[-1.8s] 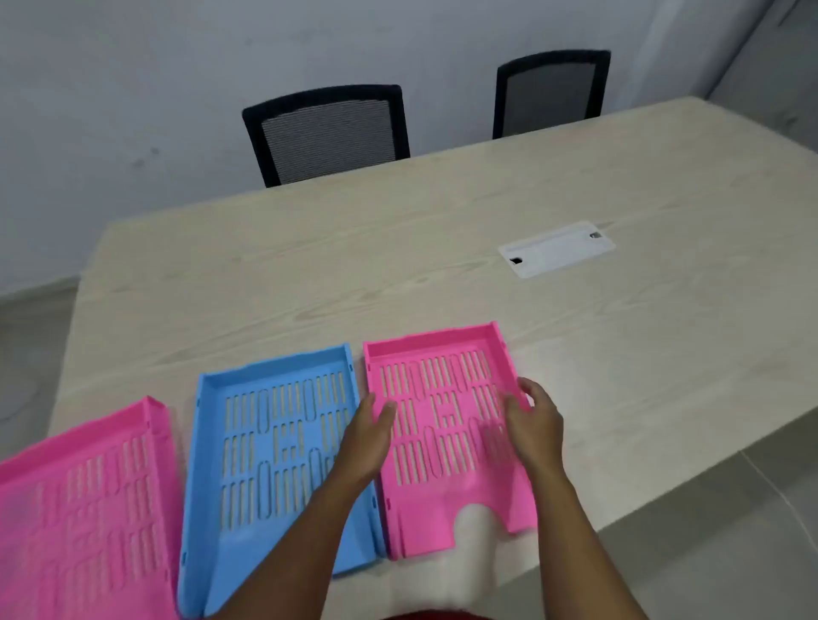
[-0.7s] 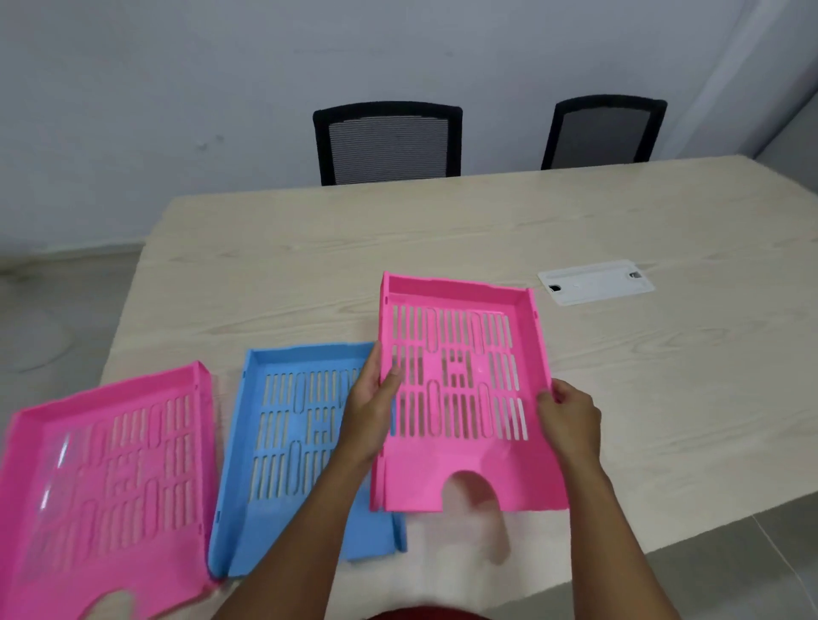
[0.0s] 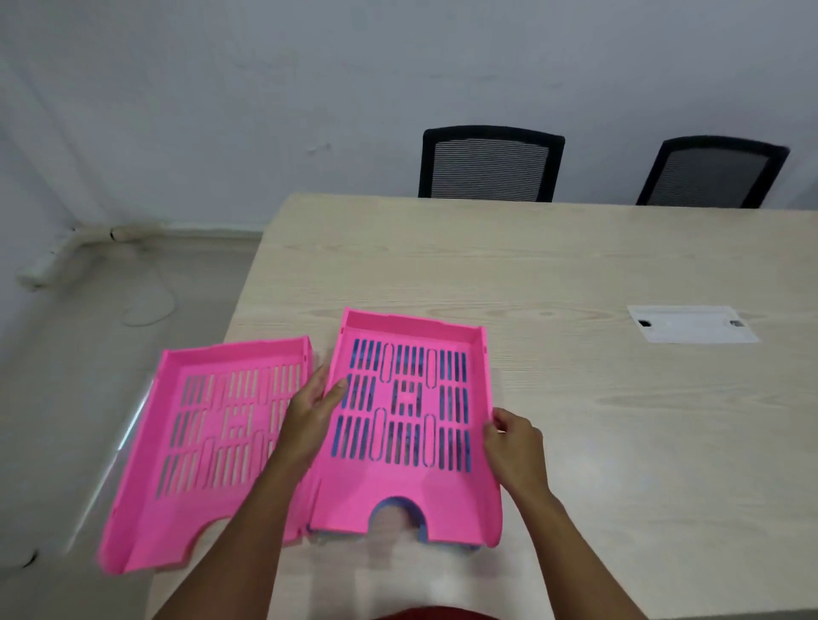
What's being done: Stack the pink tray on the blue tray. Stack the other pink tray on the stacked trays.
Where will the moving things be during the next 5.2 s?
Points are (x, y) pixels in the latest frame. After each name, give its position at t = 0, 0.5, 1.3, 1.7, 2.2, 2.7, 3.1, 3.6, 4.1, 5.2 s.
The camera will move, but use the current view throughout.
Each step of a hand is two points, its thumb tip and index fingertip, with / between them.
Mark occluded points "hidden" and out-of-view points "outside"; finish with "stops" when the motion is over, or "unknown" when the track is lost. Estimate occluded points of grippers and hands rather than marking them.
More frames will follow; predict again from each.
pink plastic tray: (406, 418) (413, 421) (433, 418) (421, 434) (421, 434) (421, 434) (421, 434) (421, 434) (421, 434) (441, 419)
blue plastic tray: (404, 441) (404, 441) (404, 441) (404, 441) (404, 441) (404, 441) (404, 441) (404, 441) (404, 441) (440, 434)
pink plastic tray: (227, 442) (227, 442) (227, 442) (227, 442) (227, 442) (236, 441) (253, 395) (414, 386) (435, 399) (435, 403)
left hand: (349, 383)/(335, 359) (353, 393)/(337, 374) (378, 399)/(352, 377) (349, 406)/(333, 381) (158, 445)/(142, 425) (134, 492)/(129, 487) (142, 443)/(124, 442) (328, 412)/(319, 417) (360, 426)/(353, 431) (371, 394)/(368, 397)
right hand: (497, 427)/(482, 439) (502, 426)/(484, 434) (517, 418)/(498, 419) (478, 397)/(481, 373) (298, 421)/(308, 389) (279, 461)/(287, 443) (319, 401)/(325, 369) (506, 400)/(502, 379) (532, 412)/(525, 392) (515, 405)/(497, 418)

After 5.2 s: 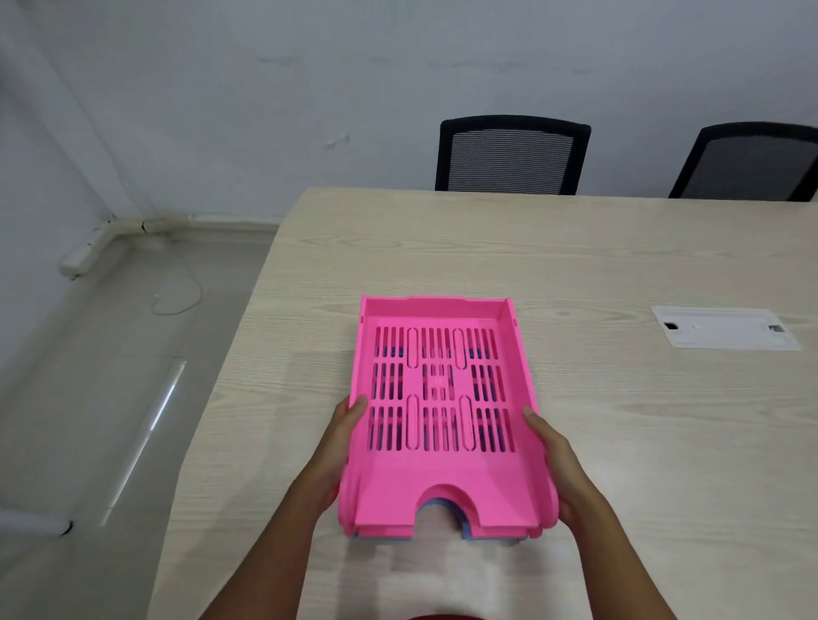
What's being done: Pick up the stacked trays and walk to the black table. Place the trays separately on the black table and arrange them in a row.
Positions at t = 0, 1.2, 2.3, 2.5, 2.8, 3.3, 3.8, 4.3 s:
pink plastic tray: (441, 422) outside outside outside outside outside stops
blue plastic tray: (440, 437) outside outside outside outside outside outside outside
pink plastic tray: (440, 404) outside outside outside outside outside outside outside
left hand: (369, 394)/(368, 396) outside outside outside outside outside outside outside
right hand: (518, 411)/(501, 423) outside outside outside outside outside outside outside

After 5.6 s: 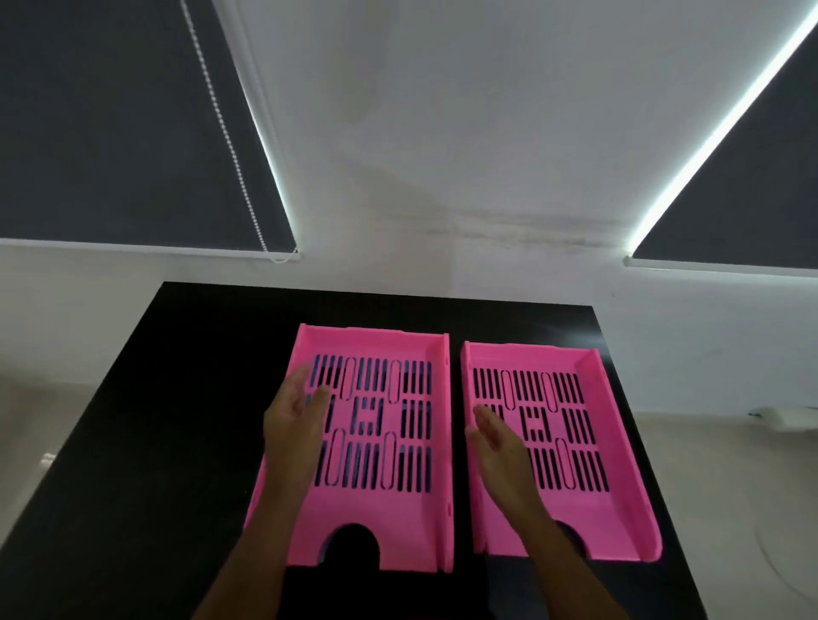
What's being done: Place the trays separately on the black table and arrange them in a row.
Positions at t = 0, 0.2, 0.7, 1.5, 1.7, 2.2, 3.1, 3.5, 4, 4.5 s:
pink plastic tray: (364, 436) (362, 436) (304, 416) (202, 435) (216, 434) (226, 437) (226, 437) (234, 441) (245, 428) (258, 394)
blue plastic tray: (367, 446) (367, 446) (367, 446) (367, 446) (367, 446) (367, 446) (374, 447) (382, 447) (387, 429) (394, 392)
pink plastic tray: (542, 442) (542, 442) (542, 442) (542, 442) (542, 442) (542, 442) (542, 442) (537, 448) (537, 433) (534, 402)
left hand: (327, 387)/(313, 357) (287, 406)/(273, 384) (196, 387)/(231, 386) (83, 410)/(106, 409) (96, 411)/(119, 409) (142, 408)/(126, 388) (300, 464)/(285, 419) (315, 471)/(292, 421) (319, 451)/(302, 406) (332, 410)/(315, 369)
right hand: (469, 431)/(476, 405) (446, 441)/(453, 418) (359, 417)/(369, 398) (201, 437)/(245, 400) (208, 432)/(265, 401) (265, 421)/(277, 406) (443, 473)/(472, 440) (456, 476)/(467, 447) (460, 458)/(467, 434) (461, 417)/(468, 402)

